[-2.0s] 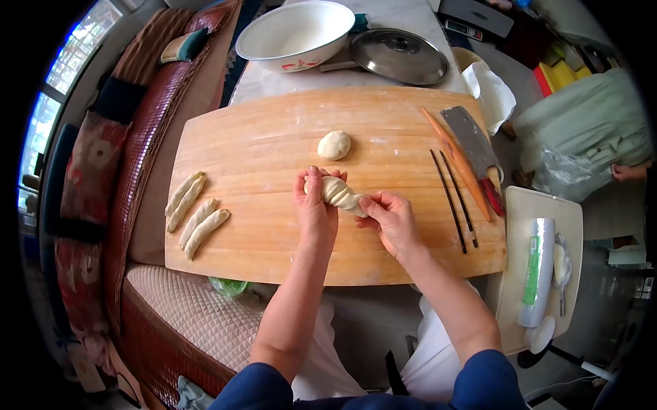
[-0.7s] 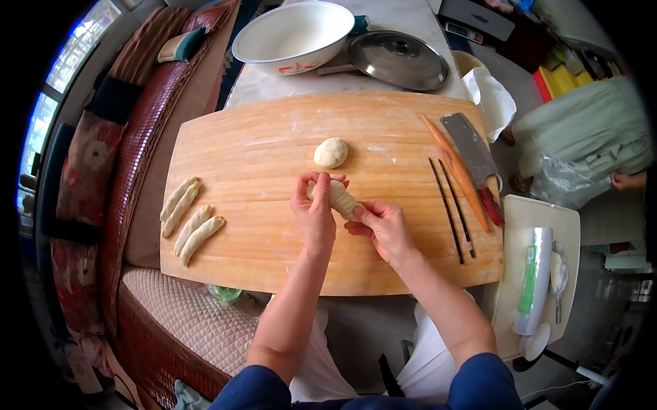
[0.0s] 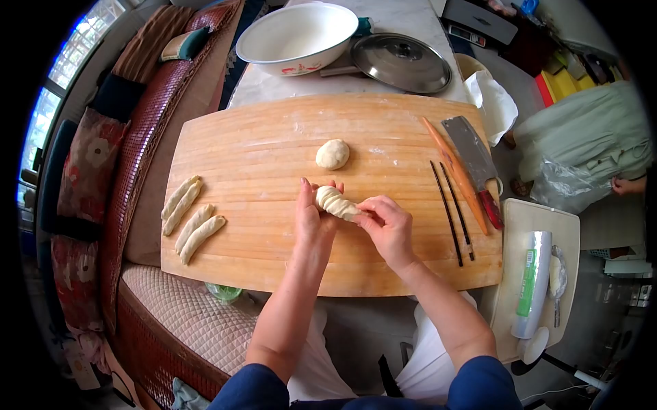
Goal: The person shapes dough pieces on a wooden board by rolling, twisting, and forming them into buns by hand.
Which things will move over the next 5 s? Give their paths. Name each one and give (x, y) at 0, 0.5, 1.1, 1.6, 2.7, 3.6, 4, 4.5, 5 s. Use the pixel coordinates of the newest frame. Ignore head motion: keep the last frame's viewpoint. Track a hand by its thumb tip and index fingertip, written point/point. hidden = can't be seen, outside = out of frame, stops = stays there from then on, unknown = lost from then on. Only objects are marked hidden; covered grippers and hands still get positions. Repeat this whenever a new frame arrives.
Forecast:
twisted dough bun: (337, 203) (346, 196) (342, 199) (341, 196) (363, 211) (382, 222) (387, 224) stops
left hand: (303, 179)/(313, 184) (338, 180)/(329, 178) (321, 179)/(319, 183) (315, 177)/(316, 181) (347, 187)/(357, 179) (378, 202)/(392, 189) (385, 202)/(397, 191) stops
right hand: (357, 216)/(360, 206) (373, 201)/(366, 202) (362, 213)/(364, 201) (361, 205)/(365, 192) (382, 192)/(371, 199) (390, 194)/(378, 197) (395, 191)/(379, 198) (396, 190)/(375, 195) (393, 191)/(371, 191)

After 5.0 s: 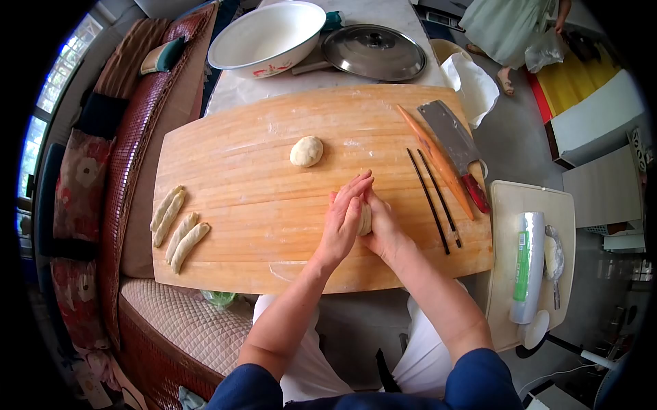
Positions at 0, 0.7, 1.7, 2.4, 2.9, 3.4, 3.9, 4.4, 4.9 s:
twisted dough bun: (365, 218) (360, 212) (265, 111) (281, 126) (281, 127) (286, 141) (243, 123) (221, 129) (242, 122)
left hand: (360, 197)/(371, 181) (341, 186)/(343, 159) (279, 114)/(268, 104) (281, 92)/(276, 86) (288, 116)/(288, 109) (289, 153)/(290, 132) (249, 130)/(247, 111) (230, 134)/(222, 118) (248, 132)/(246, 113)
right hand: (368, 183)/(347, 184) (376, 178)/(345, 187) (375, 178)/(353, 176) (380, 181)/(358, 183) (377, 188)/(358, 188) (365, 195)/(349, 193) (379, 191)/(363, 190) unknown

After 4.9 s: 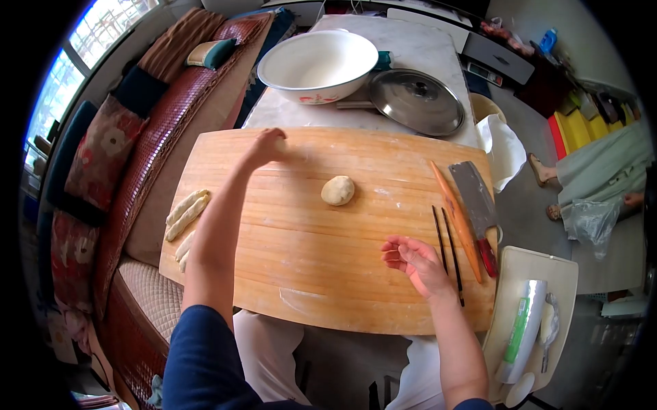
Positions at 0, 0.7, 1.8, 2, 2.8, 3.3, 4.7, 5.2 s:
twisted dough bun: (280, 146) (374, 144) (392, 199) (390, 198) (389, 203) (407, 189) (304, 146) (273, 202)
left hand: (285, 157)/(286, 138) (374, 154)/(378, 132) (411, 198)/(403, 192) (408, 188)/(408, 174) (395, 188)/(392, 170) (406, 212)/(414, 186) (316, 149)/(311, 138) (282, 206)/(281, 197)
right hand: (404, 246)/(388, 240) (417, 247)/(416, 236) (466, 241)/(475, 222) (466, 241)/(473, 222) (463, 242)/(471, 222) (464, 242)/(471, 223) (459, 240)/(467, 220) (455, 239)/(462, 217)

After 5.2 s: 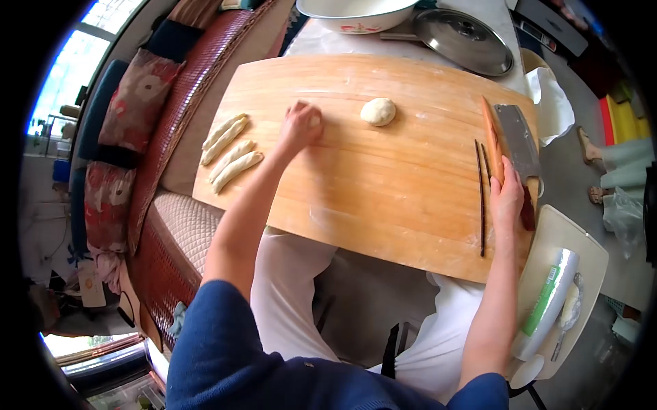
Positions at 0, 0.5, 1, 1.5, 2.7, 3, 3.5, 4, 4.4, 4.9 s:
twisted dough bun: (311, 121) (346, 222) hidden hidden (488, 246) hidden hidden hidden hidden hidden
wooden rolling pin: (496, 152) (494, 159) (497, 154) (495, 154) (504, 165) (502, 161) (499, 154) (495, 150) (492, 142) (499, 143)
black chopstick: (481, 198) (481, 198) (481, 198) (481, 198) (481, 198) (481, 198) (481, 198) (486, 173) (483, 169) (492, 162)
left hand: (320, 125)/(319, 116) (358, 228)/(361, 215) (325, 141)/(320, 128) (332, 143)/(323, 123) (483, 254)/(495, 229) (472, 237)/(482, 224) (457, 151)/(457, 136) (330, 122)/(319, 108) (389, 79)/(379, 63) (428, 103)/(427, 91)
right hand: (496, 178)/(505, 156) (490, 184)/(502, 160) (495, 180)/(506, 158) (489, 181)/(505, 158) (505, 192)/(510, 173) (505, 194)/(511, 173) (501, 188)/(509, 166) (498, 188)/(506, 164) (486, 185)/(499, 156) (499, 184)/(506, 153)

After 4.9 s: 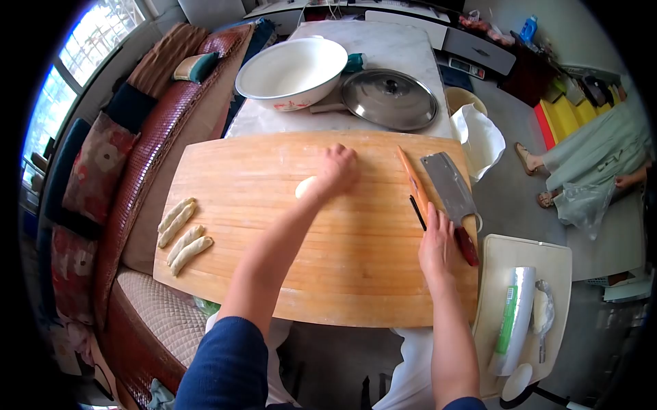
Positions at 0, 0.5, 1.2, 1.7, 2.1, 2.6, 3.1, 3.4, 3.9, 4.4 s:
round dough bun: (306, 188) (306, 188) (306, 188) (306, 188) (321, 197) (322, 204) (323, 204) (323, 204) (292, 151) (322, 164)
black chopstick: (420, 217) (431, 211) (382, 270) (403, 236) (410, 229) (403, 218) stops
black chopstick: hidden hidden (427, 232) (422, 231) (422, 229) (413, 212) stops
left hand: (357, 172)/(354, 161) (360, 147)/(351, 137) (346, 233)/(346, 216) (294, 197)/(289, 166) (329, 214)/(330, 188) (335, 204)/(335, 184) (344, 199)/(338, 178) (321, 193)/(309, 175) (300, 159)/(293, 147) (331, 165)/(324, 148)
right hand: (432, 233)/(434, 204) (437, 232)/(439, 204) (390, 255)/(410, 226) (409, 241)/(405, 231) (417, 237)/(414, 226) stops

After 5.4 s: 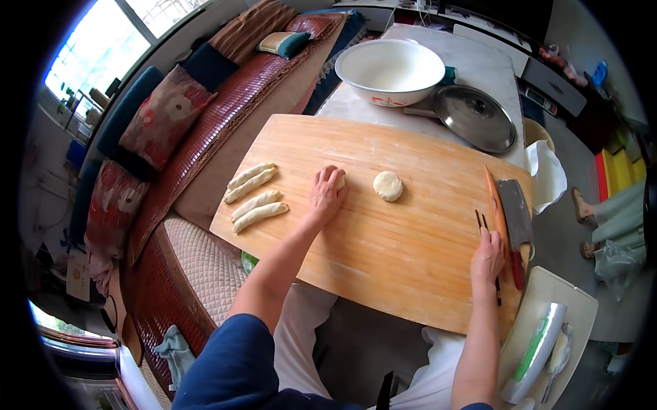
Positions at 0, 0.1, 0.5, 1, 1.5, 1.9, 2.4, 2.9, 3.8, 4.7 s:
twisted dough bun: (340, 181) (340, 183) (329, 163) stops
rolled dough strip: (260, 214) (260, 214) (260, 214) (269, 209) (270, 210) (284, 236) (384, 247) (377, 243) (381, 247) (381, 261)
left hand: (346, 188)/(343, 171) (346, 189)/(344, 171) (300, 167)/(294, 158) (255, 221)/(249, 211) (264, 221)/(261, 208) (279, 244)/(278, 229) (378, 257)/(382, 240) (366, 246)/(371, 231) (367, 258)/(373, 238) (359, 265)/(363, 248)
right hand: (484, 243)/(484, 229) (483, 243)/(483, 229) (478, 238)/(480, 225) (452, 250)/(452, 237) (420, 274)/(417, 264) (423, 272)/(419, 261) (451, 275)/(452, 265) (559, 316)/(558, 316) (556, 314)/(557, 310) (398, 274)/(403, 260)

